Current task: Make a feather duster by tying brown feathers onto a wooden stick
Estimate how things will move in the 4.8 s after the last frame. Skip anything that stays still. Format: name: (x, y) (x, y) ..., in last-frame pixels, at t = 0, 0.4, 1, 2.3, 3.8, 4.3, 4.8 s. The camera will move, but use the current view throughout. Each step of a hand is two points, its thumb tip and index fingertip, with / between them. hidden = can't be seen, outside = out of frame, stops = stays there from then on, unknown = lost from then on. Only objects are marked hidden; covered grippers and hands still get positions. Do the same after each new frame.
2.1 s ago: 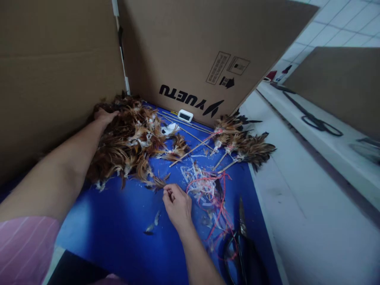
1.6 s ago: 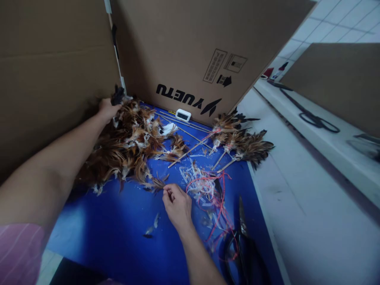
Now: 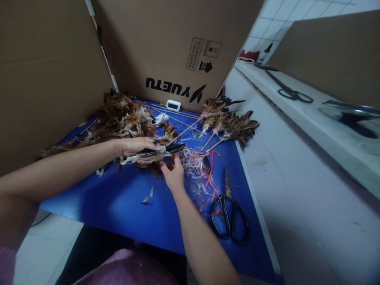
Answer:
bunch of black feathers: (166, 150) (162, 157) (169, 157) (188, 158) (209, 156) (204, 150) (193, 149)
left hand: (161, 150)/(159, 155) (160, 158)/(159, 159) (153, 145)/(152, 141) (152, 166)/(154, 167) (161, 142)/(161, 143) (163, 132)/(161, 132) (182, 149)/(181, 149)
right hand: (162, 162)/(168, 152) (165, 159)/(166, 159) (173, 158)/(174, 160) (174, 157)/(173, 157) (202, 154)/(198, 156) (192, 156)/(193, 154) (177, 158)/(181, 150)

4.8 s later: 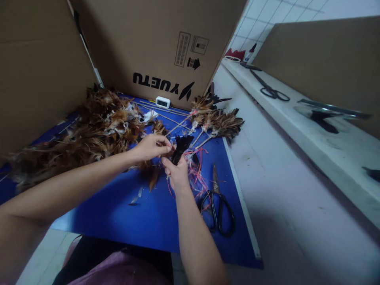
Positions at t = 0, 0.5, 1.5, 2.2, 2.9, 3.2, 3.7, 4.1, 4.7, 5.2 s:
bunch of black feathers: (181, 147) (190, 149) (193, 150) (191, 150) (186, 150) (185, 150) (181, 148) (178, 148) (175, 148) (173, 149)
left hand: (170, 148)/(169, 148) (149, 152)/(148, 153) (149, 170)/(152, 159) (113, 133)/(123, 134) (130, 196)/(142, 183) (130, 186)/(143, 181) (67, 126)/(75, 126) unknown
right hand: (165, 157)/(170, 149) (174, 154)/(176, 154) (179, 153)/(181, 154) (177, 153)/(180, 154) (173, 154)/(176, 156) (172, 155)/(174, 157) (169, 154)/(172, 157) (167, 155)/(170, 157) (165, 156)/(167, 158) (163, 156)/(165, 159)

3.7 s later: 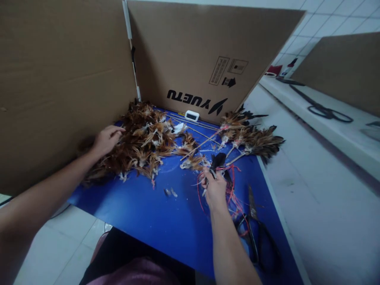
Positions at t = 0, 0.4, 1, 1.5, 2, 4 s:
bunch of black feathers: (217, 163) (213, 162) (210, 162) (207, 163) (211, 164) (207, 166)
small pale feather tuft: hidden hidden hidden (149, 138) (176, 159) (177, 181)
right hand: (204, 168)/(205, 170) (202, 168)/(202, 170) (199, 169)/(199, 171) stops

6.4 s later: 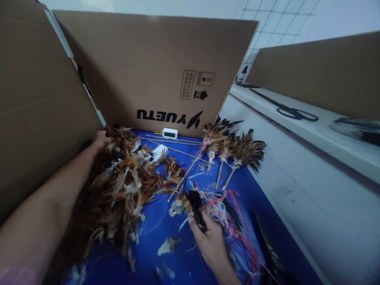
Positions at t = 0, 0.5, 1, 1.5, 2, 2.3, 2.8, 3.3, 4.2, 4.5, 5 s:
bunch of black feathers: (197, 207) (192, 202) (191, 201) (191, 203) (190, 204) (190, 203) (206, 197) (218, 202) (204, 202) (202, 204) (199, 203)
pile of loose brown feathers: (116, 190) (116, 190) (116, 190) (116, 190) (116, 190) (116, 190) (116, 190) (116, 190) (107, 197) (115, 185) (127, 178)
left hand: (114, 130)/(113, 130) (117, 130)/(116, 128) (123, 141)/(123, 131) (136, 145)/(136, 147) (153, 148)/(152, 148) (157, 142)/(154, 142) (182, 178)/(177, 173) (183, 263)/(195, 235) (59, 276)/(37, 243) (96, 225)/(86, 202) (81, 204)/(83, 186)
right hand: (190, 216)/(188, 215) (190, 217)/(187, 214) (190, 216)/(186, 214) (190, 217)/(186, 216) (190, 215)/(187, 216) (190, 216)/(187, 217) (200, 211)/(195, 209) (206, 214)/(204, 214) (196, 216)/(194, 217) (195, 218)/(194, 219) (193, 219)/(191, 219)

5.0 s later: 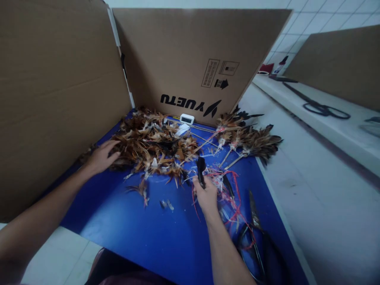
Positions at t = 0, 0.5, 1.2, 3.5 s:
left hand: (119, 152)/(120, 142) (104, 163)/(108, 157) (110, 141)/(107, 144) (145, 113)/(144, 112)

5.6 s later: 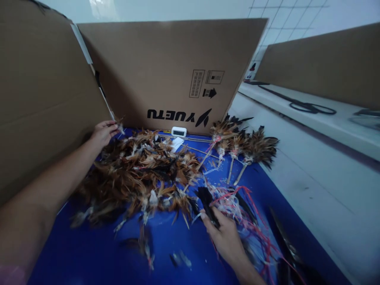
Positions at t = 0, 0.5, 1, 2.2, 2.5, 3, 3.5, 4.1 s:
bunch of black feathers: (207, 203) (203, 203) (204, 200) (211, 194) (219, 194) (229, 202) (222, 209) (222, 209)
pile of loose brown feathers: (138, 176) (138, 176) (142, 173) (110, 175) (108, 180) (107, 177) (97, 200) (97, 200)
left hand: (118, 126)/(116, 122) (115, 139)/(110, 139) (124, 141)/(122, 141) (137, 169)/(141, 161) (146, 237)/(160, 219) (120, 204)/(126, 190) outside (146, 225)/(142, 225)
right hand: (202, 213)/(200, 215) (201, 214)/(200, 217) (202, 212)/(203, 218) (207, 209)/(204, 210) (211, 205)/(209, 212) (234, 206)/(236, 191) (252, 211)/(254, 193) (229, 216)/(220, 209)

